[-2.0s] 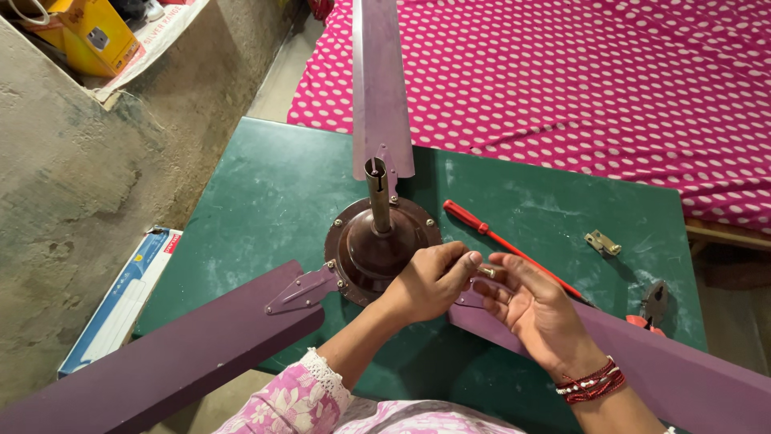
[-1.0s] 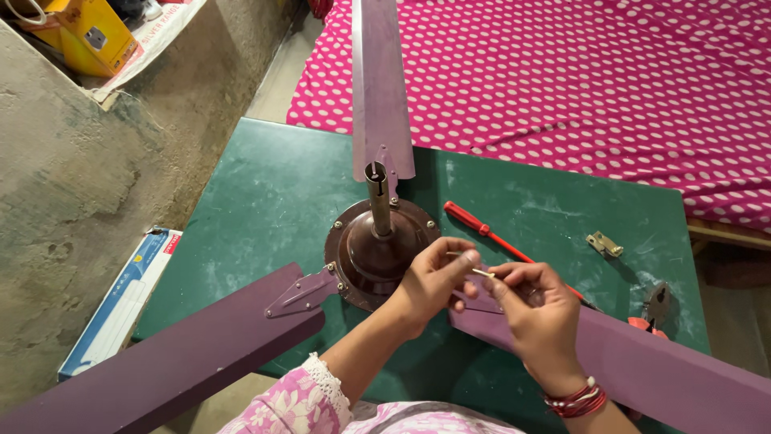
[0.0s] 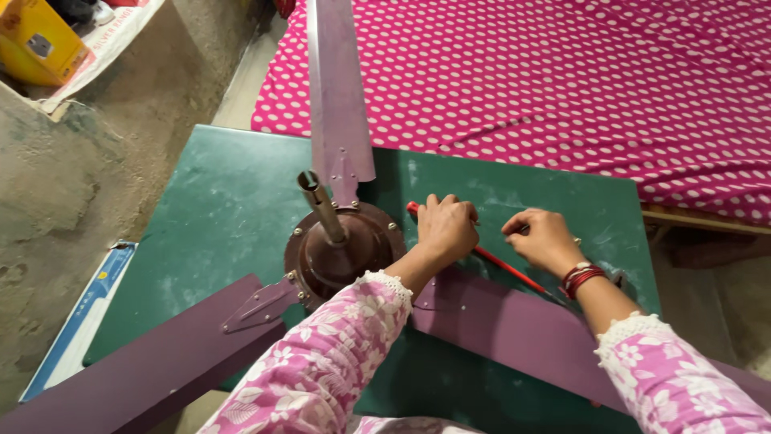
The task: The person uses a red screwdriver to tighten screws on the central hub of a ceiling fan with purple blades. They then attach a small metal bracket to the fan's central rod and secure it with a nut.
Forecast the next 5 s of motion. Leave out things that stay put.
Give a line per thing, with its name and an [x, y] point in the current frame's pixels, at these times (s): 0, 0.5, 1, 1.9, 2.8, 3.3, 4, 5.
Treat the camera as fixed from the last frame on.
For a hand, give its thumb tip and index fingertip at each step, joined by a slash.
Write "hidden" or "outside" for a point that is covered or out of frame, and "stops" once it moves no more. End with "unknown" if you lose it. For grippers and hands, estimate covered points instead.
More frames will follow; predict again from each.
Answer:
small metal bolt: [452, 256] [464, 247] [476, 239] stops
metal shackle bracket with rubber roller: [576, 241] [568, 240] [561, 238] [409, 268] [290, 312] [302, 313] [264, 316] [261, 312]
left hand: [470, 224]/[474, 219] [473, 233]/[480, 226] [459, 245]/[470, 234] [431, 291]/[418, 257] [311, 318]/[311, 301] [328, 297]/[330, 319] [297, 305]/[294, 301] [297, 288]/[294, 292]
right hand: [509, 237]/[507, 230] [526, 231]/[521, 227] [561, 254]/[560, 225] [449, 282]/[442, 240] [370, 313]/[373, 287] [367, 319]/[373, 291] [346, 309]/[347, 289] [344, 303]/[345, 285]

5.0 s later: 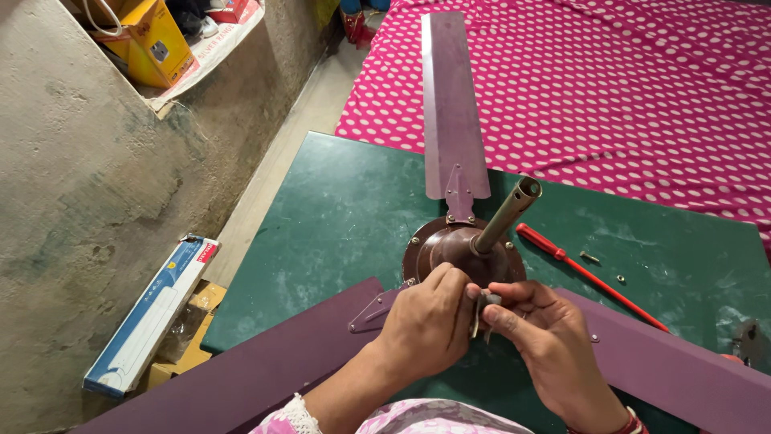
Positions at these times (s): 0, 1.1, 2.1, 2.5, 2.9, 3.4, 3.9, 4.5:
metal shackle bracket with rubber roller: [485, 307] [495, 301] [493, 305] [497, 310] [496, 311] [500, 308] stops
left hand: [475, 288]/[465, 292] [486, 303]/[484, 288] [474, 279]/[472, 310] [485, 299]/[483, 304] [487, 288]/[481, 314] [492, 301]/[487, 305] [496, 310]/[493, 297] [499, 316]/[490, 298]
right hand: [497, 309]/[493, 291] [507, 306]/[503, 284] [511, 316]/[506, 291] [514, 308]/[505, 292] [512, 311]/[506, 294] [511, 309]/[506, 293] stops

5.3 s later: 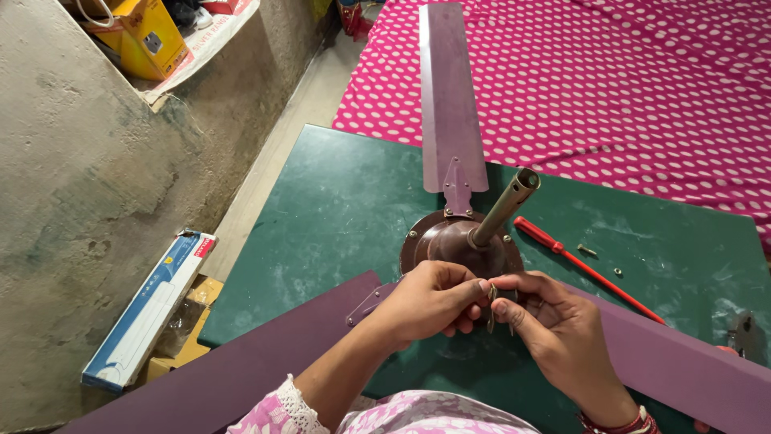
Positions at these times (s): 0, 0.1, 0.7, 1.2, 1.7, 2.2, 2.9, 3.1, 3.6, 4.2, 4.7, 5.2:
left hand: [485, 282]/[482, 306] [487, 285]/[486, 305] [485, 284]/[481, 314] [486, 308]/[485, 296] [482, 291]/[468, 305] [482, 287]/[483, 304] [480, 286]/[480, 299] [481, 290]/[484, 291] [480, 290]/[481, 295] [489, 300]/[487, 298] [474, 287]/[481, 300] [477, 291]/[485, 300]
right hand: [502, 305]/[495, 281] [505, 306]/[499, 281] [508, 306]/[503, 279] [513, 300]/[505, 286] [508, 309]/[503, 287] [515, 306]/[509, 284] [501, 310]/[497, 280] [499, 312]/[493, 279] [516, 297]/[513, 291] [494, 323]/[510, 289] [499, 301]/[507, 271] [492, 312]/[504, 278]

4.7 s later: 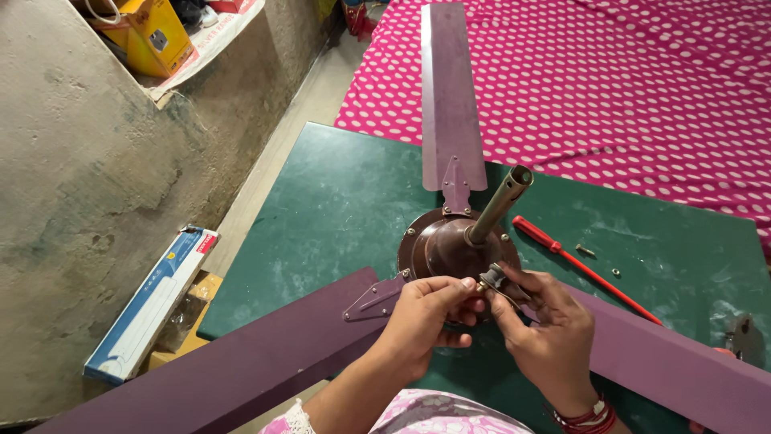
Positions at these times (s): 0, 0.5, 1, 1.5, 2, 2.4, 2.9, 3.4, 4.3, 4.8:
metal shackle bracket with rubber roller: [496, 282] [486, 286] [485, 284] [487, 286] [485, 291] [487, 294] [486, 293] [488, 290] [488, 301] [498, 303]
left hand: [470, 283]/[477, 296] [473, 288]/[481, 297] [475, 284]/[477, 308] [472, 300]/[464, 299] [469, 292]/[475, 311] [473, 306]/[467, 307] [472, 296]/[475, 314] [473, 297]/[470, 296] [474, 288]/[458, 306] [473, 304]/[471, 298]
right hand: [495, 297]/[503, 267] [487, 308]/[499, 274] [481, 304]/[495, 271] [484, 304]/[497, 275] [482, 308]/[498, 280] [485, 307]/[503, 288] [485, 309]/[498, 295] [487, 304]/[496, 279] [509, 293]/[493, 274] [520, 287]/[506, 291]

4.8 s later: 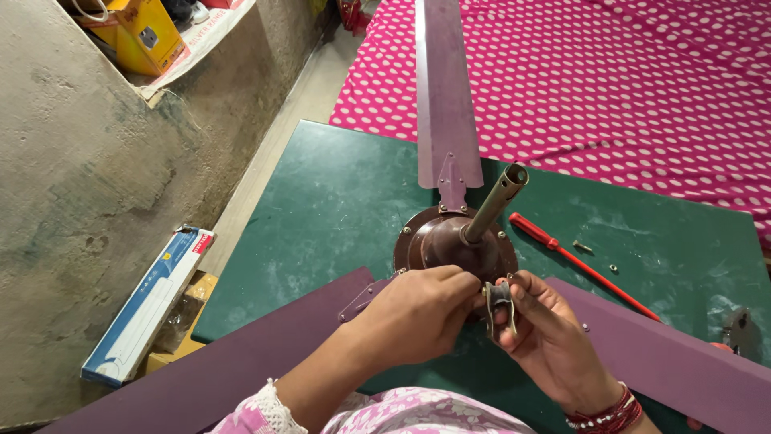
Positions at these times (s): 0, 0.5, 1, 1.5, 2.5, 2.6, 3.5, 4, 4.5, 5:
metal shackle bracket with rubber roller: [499, 304] [489, 309] [491, 310] [492, 316] [476, 299] [478, 299] [480, 289] [522, 239] [526, 143] [535, 153]
left hand: [473, 306]/[471, 299] [475, 295]/[465, 324] [476, 303]/[470, 310] [460, 320]/[466, 309] [469, 290]/[480, 289] [470, 289]/[480, 290] [473, 301]/[478, 278] [527, 266]/[516, 212] [522, 154]/[529, 114] [514, 172]/[520, 130]
right hand: [521, 287]/[507, 291] [507, 297]/[494, 287] [508, 300]/[498, 296] [505, 298]/[493, 302] [489, 314]/[482, 282] [488, 315]/[483, 283] [492, 308]/[490, 273] [533, 268]/[536, 220] [545, 161]/[545, 128] [568, 162]/[555, 127]

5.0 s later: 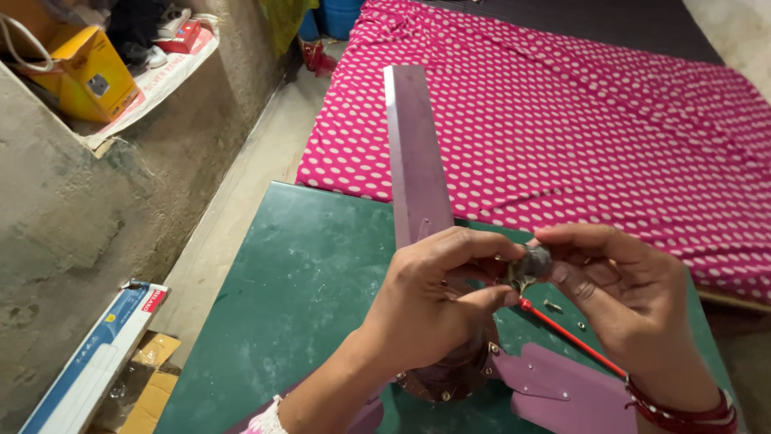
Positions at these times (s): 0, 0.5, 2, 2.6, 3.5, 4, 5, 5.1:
metal shackle bracket with rubber roller: [529, 266] [524, 276] [506, 274] [491, 271] [487, 259] [477, 244] [496, 252] [501, 252]
left hand: [511, 294]/[515, 250] [508, 319]/[507, 255] [504, 316]/[502, 280] [483, 301]/[490, 268] [489, 287]/[490, 256] [483, 266]/[486, 241] [497, 279]/[500, 260] [504, 286]/[506, 263]
right hand: [560, 270]/[545, 233] [540, 292]/[533, 246] [529, 287]/[519, 250] [495, 298]/[489, 284] [503, 286]/[502, 270] [496, 291]/[494, 271] [499, 297]/[500, 269] [505, 294]/[504, 266]

